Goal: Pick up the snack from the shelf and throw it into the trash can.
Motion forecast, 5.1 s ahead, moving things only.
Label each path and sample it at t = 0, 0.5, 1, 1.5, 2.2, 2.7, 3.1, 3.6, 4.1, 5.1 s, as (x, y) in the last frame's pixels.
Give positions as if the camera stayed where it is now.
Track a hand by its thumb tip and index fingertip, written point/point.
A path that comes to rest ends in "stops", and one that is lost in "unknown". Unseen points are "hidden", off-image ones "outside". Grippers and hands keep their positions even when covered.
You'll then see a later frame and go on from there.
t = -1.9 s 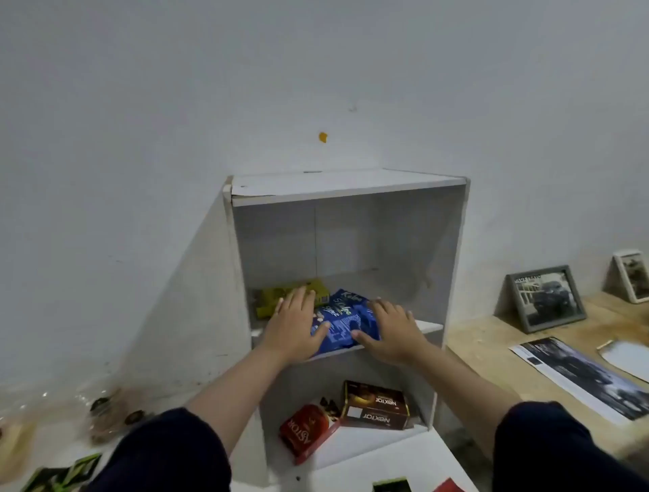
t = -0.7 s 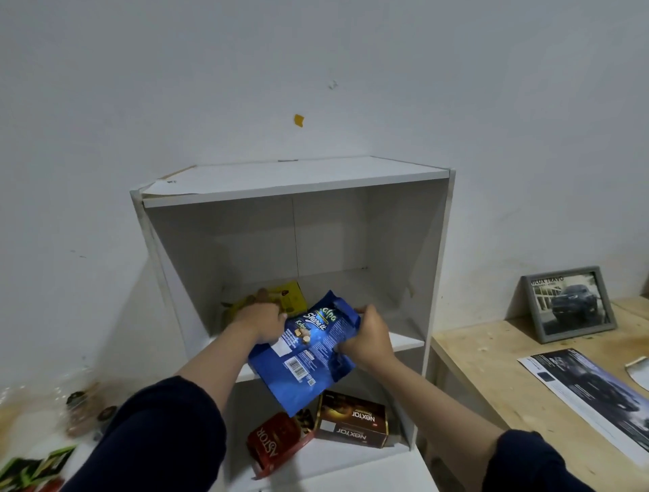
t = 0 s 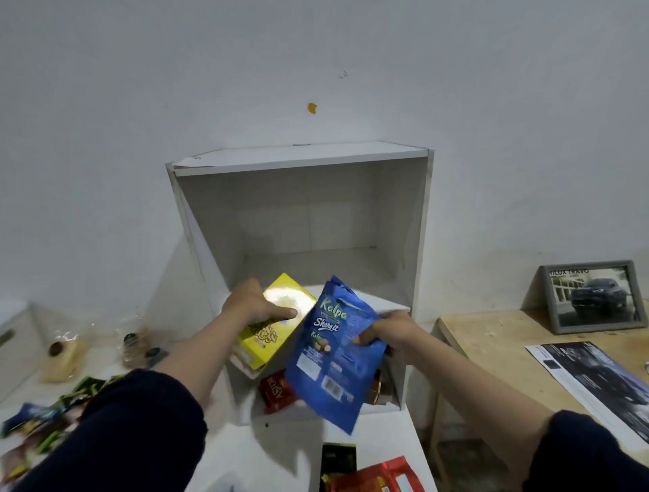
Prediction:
blue Kalpa snack pouches: (336, 353) (172, 423) outside hidden outside outside outside hidden hidden hidden
yellow snack box: (272, 325) (87, 443) outside hidden outside outside outside outside hidden hidden
left hand: (302, 311)/(265, 306) (83, 423)/(62, 414) unknown
right hand: (356, 347)/(360, 335) (183, 417)/(203, 391) outside unknown

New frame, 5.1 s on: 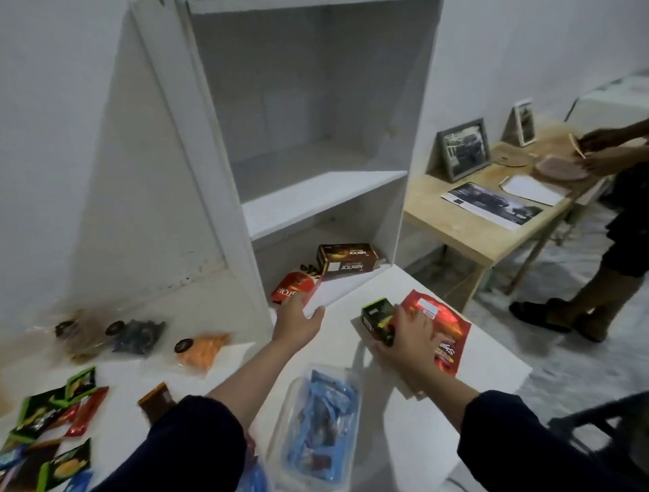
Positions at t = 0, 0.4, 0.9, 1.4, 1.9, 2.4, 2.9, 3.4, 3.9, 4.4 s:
red Astor box: (294, 288) (294, 288) (294, 288) (291, 289) (297, 304) (305, 282) (172, 482) outside hidden hidden
brown Nextar box: (347, 260) (347, 260) (349, 264) (352, 271) (358, 277) (375, 246) (285, 326) hidden hidden hidden
black and green snack box: (382, 323) (382, 323) (382, 323) (383, 325) (384, 327) (407, 302) (362, 370) outside hidden hidden
red snack pouch: (438, 330) (438, 330) (438, 330) (432, 326) (431, 328) (431, 296) (338, 374) outside hidden hidden
left hand: (324, 306)/(309, 294) (339, 276)/(309, 264) (344, 275)/(326, 259) (345, 283)/(329, 262) (357, 292)/(333, 275) (377, 264)/(348, 245) (294, 372)/(240, 349) unknown
right hand: (371, 340)/(395, 306) (387, 348)/(399, 303) (387, 342)/(401, 300) (385, 340)/(401, 299) (386, 343)/(401, 300) (408, 322)/(430, 279) (352, 423)/(388, 344) outside unknown

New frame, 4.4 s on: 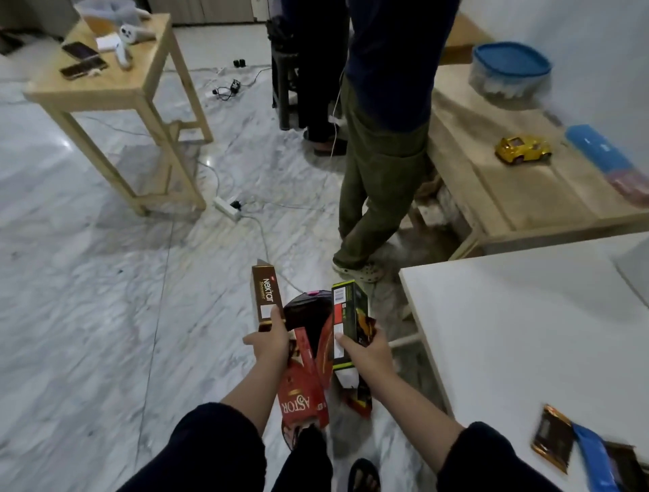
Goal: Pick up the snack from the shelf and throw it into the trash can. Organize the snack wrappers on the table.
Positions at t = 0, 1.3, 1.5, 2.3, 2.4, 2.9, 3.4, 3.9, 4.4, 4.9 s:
brown Nextar box: (268, 296) (322, 334) (322, 334) hidden hidden hidden hidden hidden hidden hidden
red snack pouch: (328, 350) (326, 327) (326, 327) hidden hidden hidden hidden hidden hidden hidden
left hand: (271, 307)/(244, 341) (311, 322)/(286, 337) (310, 311)/(289, 322) (472, 346)/(442, 318) (542, 399)/(496, 350) outside outside outside outside outside
right hand: (337, 336)/(356, 327) (337, 328)/(349, 320) (338, 324)/(353, 317) (502, 403)/(531, 400) (579, 483)/(612, 481) outside outside outside outside outside

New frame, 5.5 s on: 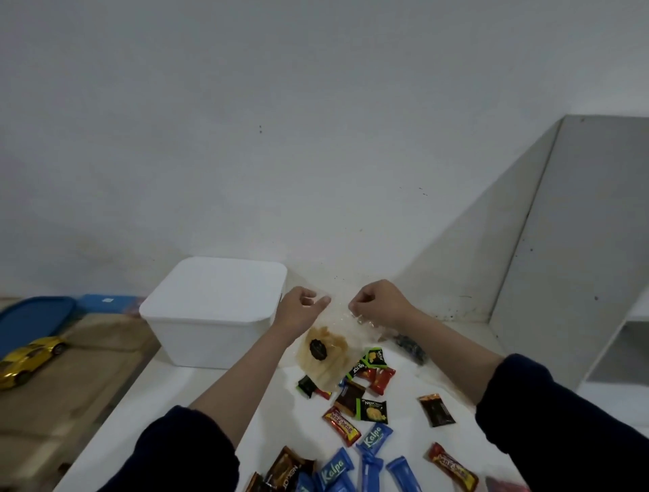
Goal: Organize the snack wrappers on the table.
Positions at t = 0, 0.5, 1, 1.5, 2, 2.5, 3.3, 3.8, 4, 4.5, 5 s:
clear bag of yellow snack sticks: (324, 350) (346, 364) (345, 363) (353, 347) (334, 363) (334, 357) (333, 351) (323, 350) (326, 351) (326, 354) (327, 360)
left hand: (329, 296)/(318, 298) (346, 326)/(343, 334) (326, 327)/(324, 337) (327, 321)/(332, 328) (329, 302)/(329, 303) (341, 304)/(342, 307) (340, 301)/(339, 302) (332, 301)/(330, 305) (332, 302)/(331, 304) (335, 302)/(333, 306) (340, 310)/(335, 313)
right hand: (350, 305)/(351, 310) (348, 335)/(350, 338) (387, 327)/(386, 336) (342, 313)/(351, 313) (363, 315)/(361, 319) (354, 313)/(355, 312) (346, 306)/(349, 313) (339, 308)/(344, 313) (342, 310)/(349, 316) (345, 313)/(351, 321) (348, 316)/(351, 322)

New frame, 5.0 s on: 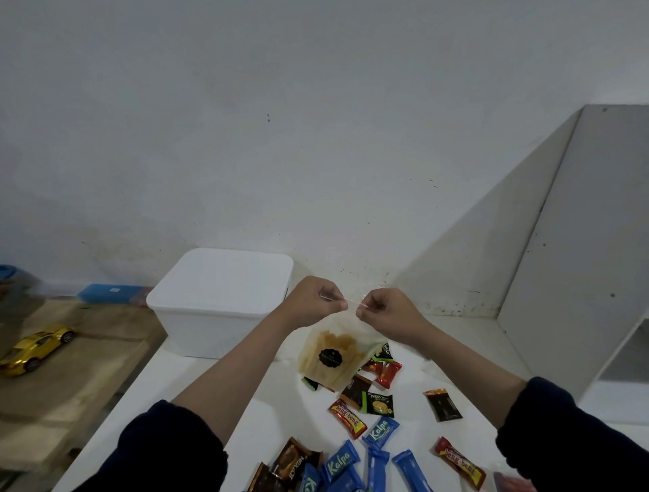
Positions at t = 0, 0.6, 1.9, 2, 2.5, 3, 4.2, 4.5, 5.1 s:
clear bag of yellow snack sticks: (335, 354) (343, 360) (345, 361) (344, 359) (343, 359) (364, 364) (353, 359) (339, 364) (347, 355)
left hand: (348, 304)/(343, 306) (349, 309)/(346, 313) (347, 307)/(347, 310) (346, 307)/(346, 310) (343, 308)/(344, 312) (322, 324)/(323, 322) (350, 312)/(345, 324) (347, 323)/(349, 327) (346, 316)/(350, 320)
right hand: (356, 310)/(360, 316) (355, 314)/(363, 318) (358, 315)/(368, 300) (361, 317)/(369, 305) (361, 317)/(376, 304) (377, 319)/(388, 312) (352, 331)/(350, 331) (362, 331)/(356, 338) (369, 320)/(363, 333)

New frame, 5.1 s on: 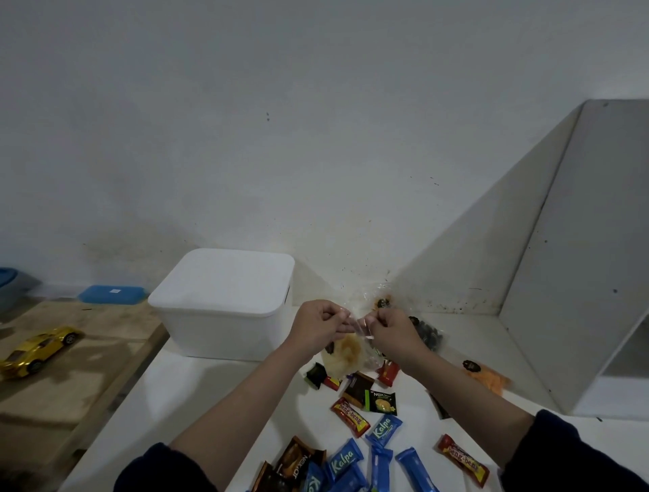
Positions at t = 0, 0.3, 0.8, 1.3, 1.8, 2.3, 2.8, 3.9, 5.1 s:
clear bag of yellow snack sticks: (347, 353) (352, 353) (333, 364) (334, 354) (321, 330) stops
clear bag of dark snacks: (428, 334) (428, 334) (428, 334) (428, 334) (428, 334) (425, 331) (414, 323) (373, 316) (394, 341)
left hand: (345, 314)/(349, 318) (344, 308)/(343, 311) (329, 313)/(329, 322) (316, 313)/(311, 321) (314, 319)/(305, 319) (371, 318)/(364, 314) (387, 306)/(388, 312) (376, 263)/(384, 270) (398, 278)/(399, 282)
right hand: (368, 317)/(362, 330) (369, 315)/(362, 327) (394, 309)/(377, 313) (334, 345)/(346, 341) (327, 323)/(335, 322) (397, 320)/(397, 311) (404, 328)/(421, 311) (397, 265)/(399, 269) (405, 280)/(407, 283)

